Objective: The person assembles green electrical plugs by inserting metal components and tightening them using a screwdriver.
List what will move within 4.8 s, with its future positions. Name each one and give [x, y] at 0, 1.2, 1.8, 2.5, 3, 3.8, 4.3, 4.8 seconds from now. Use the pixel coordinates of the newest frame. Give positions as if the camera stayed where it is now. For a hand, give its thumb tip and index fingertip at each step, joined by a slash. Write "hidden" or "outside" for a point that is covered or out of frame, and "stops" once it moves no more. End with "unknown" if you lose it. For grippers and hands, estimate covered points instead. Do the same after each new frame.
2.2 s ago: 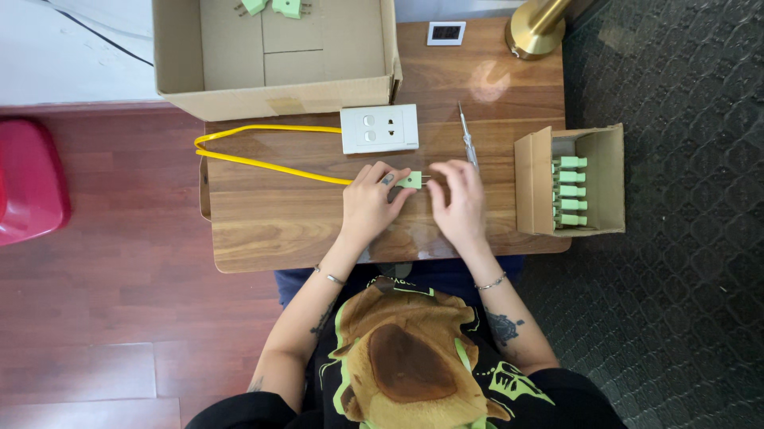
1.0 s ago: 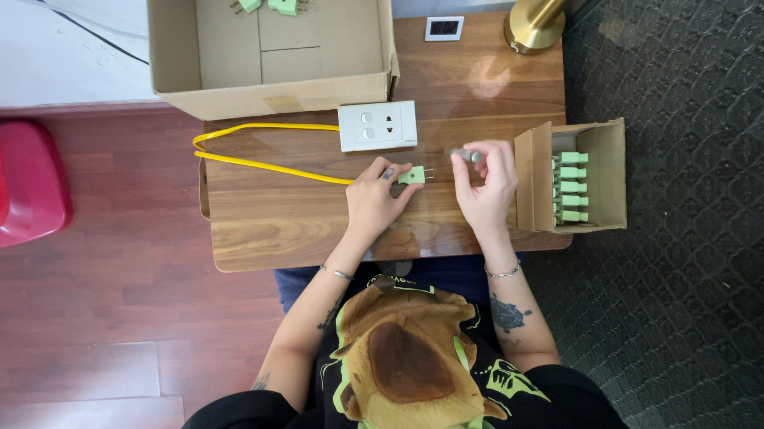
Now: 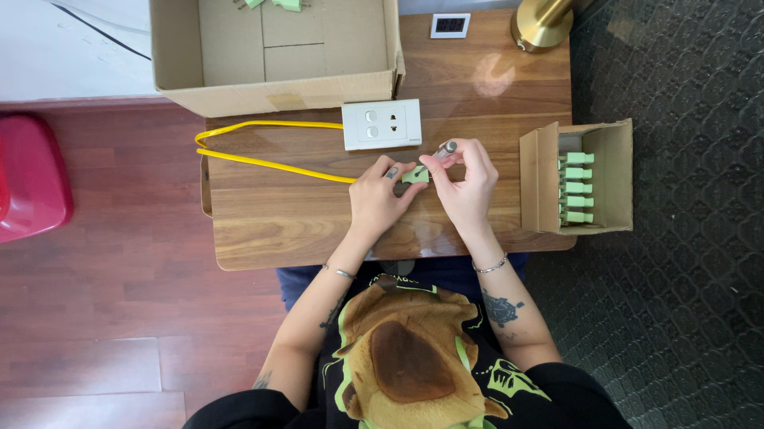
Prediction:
clear-handled tester screwdriver: [438, 155] [441, 165] [435, 162] [421, 172] [436, 172] [426, 168] [435, 168] [426, 159]
right hand: [423, 154]/[444, 150] [438, 165]/[427, 159] [440, 158]/[423, 160] [424, 174]/[407, 172] [414, 179]/[425, 172] [419, 170]/[422, 161] [416, 176]/[425, 158] [428, 163]/[417, 145]

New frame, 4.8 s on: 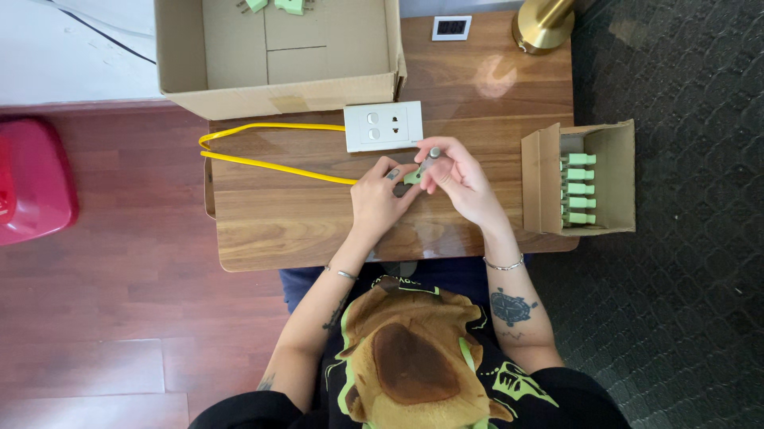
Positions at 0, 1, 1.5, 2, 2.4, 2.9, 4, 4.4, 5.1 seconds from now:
clear-handled tester screwdriver: [429, 161] [436, 163] [434, 165] [432, 158] [431, 167] [428, 163] [437, 170] [434, 161] [467, 153]
right hand: [430, 165]/[419, 148] [422, 169]/[428, 158] [421, 172]/[427, 154] [437, 158]/[423, 150] [424, 171]/[423, 160] [419, 176]/[423, 151] [422, 177]/[428, 166] [430, 169]/[421, 155] [456, 148]/[469, 145]

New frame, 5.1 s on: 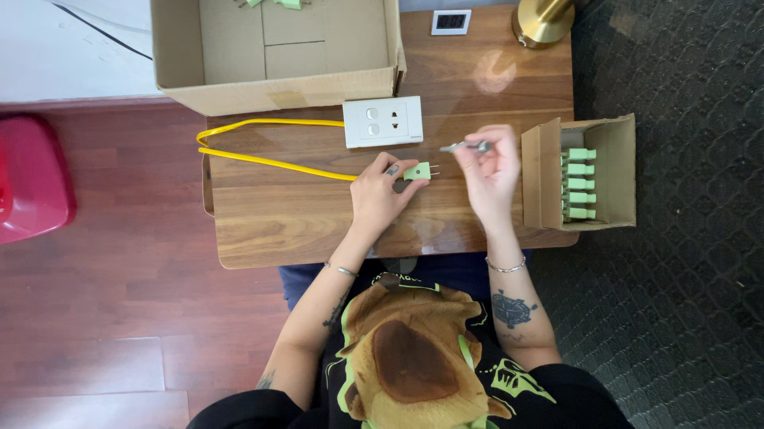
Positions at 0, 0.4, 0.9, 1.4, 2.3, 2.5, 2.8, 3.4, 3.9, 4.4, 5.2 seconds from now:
clear-handled tester screwdriver: [468, 147] [486, 127] stops
green plug cover: [418, 172] [419, 171] [419, 172] [419, 168] [417, 181] [417, 182] [417, 182] [417, 183] [436, 156] [431, 158] [427, 161]
left hand: [423, 180]/[415, 164] [425, 180]/[416, 164] [420, 185]/[414, 165] [418, 182]/[414, 163] [411, 194]/[412, 172] [403, 193]/[402, 175] [397, 188]/[399, 185] stops
right hand: [457, 142]/[469, 140] [483, 143]/[488, 143] [473, 154]/[470, 150] [448, 162]/[442, 156] [418, 188]/[421, 172] [417, 189]/[420, 172] [418, 191]/[420, 172] [418, 193]/[419, 171] [438, 165]/[441, 143] [441, 164]/[434, 147] [435, 163]/[429, 156]

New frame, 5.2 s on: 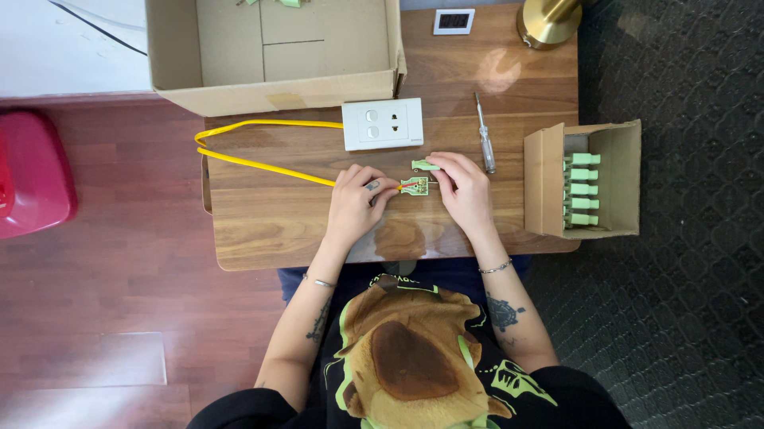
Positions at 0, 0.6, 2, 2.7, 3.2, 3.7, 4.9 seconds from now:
green plug cover: [425, 164] [436, 153] stops
metal plug pin: [432, 189] [432, 189] [432, 189] [432, 189] [429, 190] [441, 176] hidden
right hand: [434, 167]/[427, 159] [442, 163]/[436, 156] [445, 174]/[444, 174] [438, 182]/[437, 181] [432, 194]/[432, 191] [450, 182]/[449, 182] [424, 197]/[425, 181]

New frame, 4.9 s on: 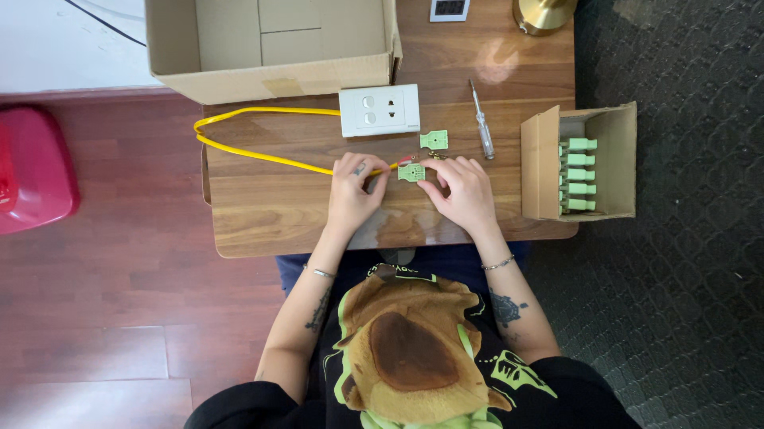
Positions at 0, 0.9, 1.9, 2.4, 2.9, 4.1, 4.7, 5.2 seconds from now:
metal plug pin: [434, 154] [434, 154] [434, 154] [434, 154] [434, 154] [434, 155] [426, 168] [424, 168]
metal plug pin: hidden hidden [438, 160] [424, 177] stops
left hand: [385, 174]/[387, 172] [373, 153]/[384, 149] [409, 181]/[408, 161] stops
right hand: [420, 181]/[421, 164] [420, 181]/[421, 164] [445, 166]/[446, 162] [428, 177]/[428, 177] [427, 177]/[427, 177] [443, 158]/[445, 159] [431, 165]/[433, 167] [429, 167]/[433, 168]

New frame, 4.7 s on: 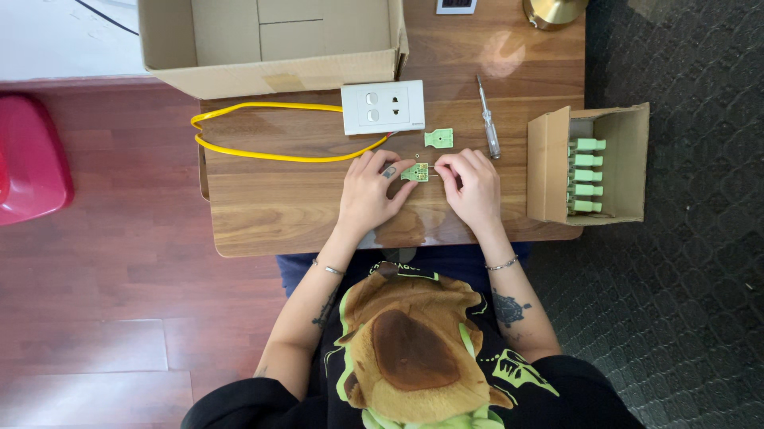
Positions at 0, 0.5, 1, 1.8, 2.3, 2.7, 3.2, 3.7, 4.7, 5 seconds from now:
green plug cover: [439, 138] [439, 138] [439, 138] [443, 140] [443, 141] [445, 139] [430, 161] [417, 171] stops
right hand: [436, 166]/[439, 168] [435, 167]/[438, 168] [450, 156]/[447, 149] [456, 141]/[451, 136] [458, 138]/[458, 130] [445, 151]/[457, 132] [428, 173]/[436, 150] [421, 182]/[422, 162] [425, 181]/[425, 176] [423, 181]/[428, 164]

